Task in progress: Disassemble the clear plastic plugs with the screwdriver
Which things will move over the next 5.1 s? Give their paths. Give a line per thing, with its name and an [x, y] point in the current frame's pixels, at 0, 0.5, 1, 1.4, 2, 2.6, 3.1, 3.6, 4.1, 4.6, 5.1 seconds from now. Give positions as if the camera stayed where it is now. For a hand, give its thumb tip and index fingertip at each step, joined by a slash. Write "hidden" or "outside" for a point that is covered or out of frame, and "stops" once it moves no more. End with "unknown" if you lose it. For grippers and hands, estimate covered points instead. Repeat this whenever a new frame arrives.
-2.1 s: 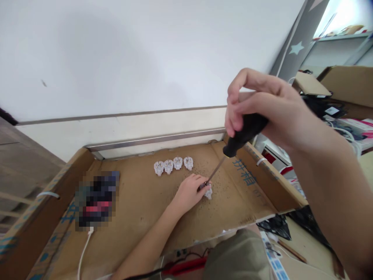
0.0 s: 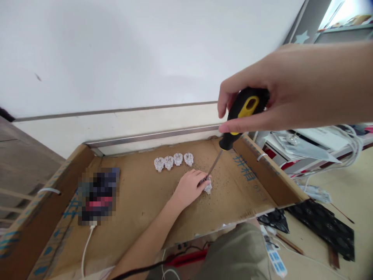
right hand: [228, 132]/[223, 117] [226, 130]/[216, 117] [232, 130]/[216, 119] [237, 128]/[223, 125] [237, 131]/[222, 124] [240, 134]/[220, 124] [241, 134]/[225, 126] [237, 134]/[219, 124] [237, 133]/[214, 128] [232, 135]/[217, 128] [241, 133]/[224, 126]

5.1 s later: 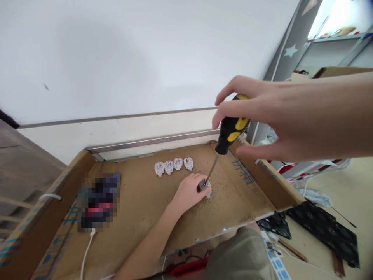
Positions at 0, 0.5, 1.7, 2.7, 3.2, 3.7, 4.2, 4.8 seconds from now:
black and yellow screwdriver: [228, 135] [234, 136] hidden [226, 194] stops
white plastic plug body: [207, 189] [207, 189] [204, 187] [192, 175] [193, 174] [192, 177] [194, 182] [194, 186]
clear plastic plug cover: hidden hidden hidden [195, 175] [198, 174] [198, 176] [201, 169] [195, 171]
left hand: [209, 189]/[209, 181] [210, 188]/[210, 181] [193, 175]/[196, 172] [183, 178]/[190, 173] [189, 184]/[190, 170] [194, 186]/[193, 170] [201, 194]/[195, 174] [190, 176]/[191, 171]
right hand: [238, 137]/[223, 131] [245, 140]/[229, 132] unknown

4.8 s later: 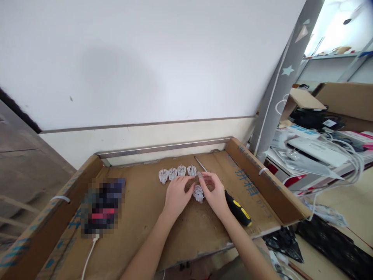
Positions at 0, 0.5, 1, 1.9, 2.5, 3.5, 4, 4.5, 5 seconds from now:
black and yellow screwdriver: [231, 203] [231, 203] [220, 187] [237, 182] [268, 172] [227, 149] [228, 150] [235, 150] [240, 154]
clear plastic plug cover: [199, 178] [209, 184] [208, 195] [210, 194] [210, 193] stops
left hand: [194, 184]/[195, 179] [193, 196]/[198, 190] [202, 197]/[203, 191] [210, 200]/[209, 200] stops
right hand: [202, 180]/[203, 174] [213, 181]/[211, 175] [218, 200]/[217, 194] unknown

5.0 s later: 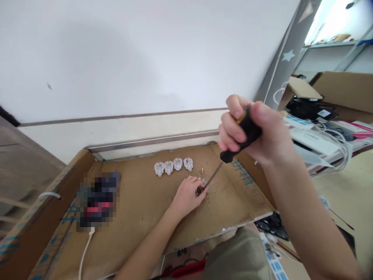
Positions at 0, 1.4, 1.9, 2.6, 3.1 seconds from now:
black and yellow screwdriver: [235, 145] [235, 151] [227, 143] [249, 142] [241, 143]
right hand: [240, 106]/[239, 122] [240, 105]/[241, 108] [233, 103]/[240, 99] [322, 85]/[243, 126] [292, 95]/[235, 130]

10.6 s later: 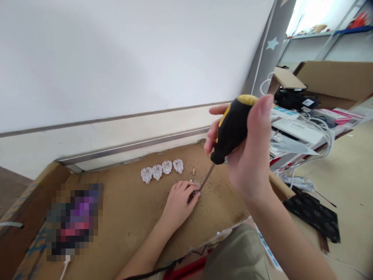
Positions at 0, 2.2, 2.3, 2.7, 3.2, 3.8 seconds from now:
black and yellow screwdriver: [226, 142] [227, 144] [226, 146] [225, 144] [219, 139] [233, 134]
clear plastic plug cover: [196, 185] [210, 181] [210, 181] [199, 187] stops
right hand: [271, 97]/[217, 117] [270, 106]/[219, 134] [270, 108]/[216, 133] [273, 102]/[210, 127] [229, 107]/[219, 120] [280, 106]/[232, 123]

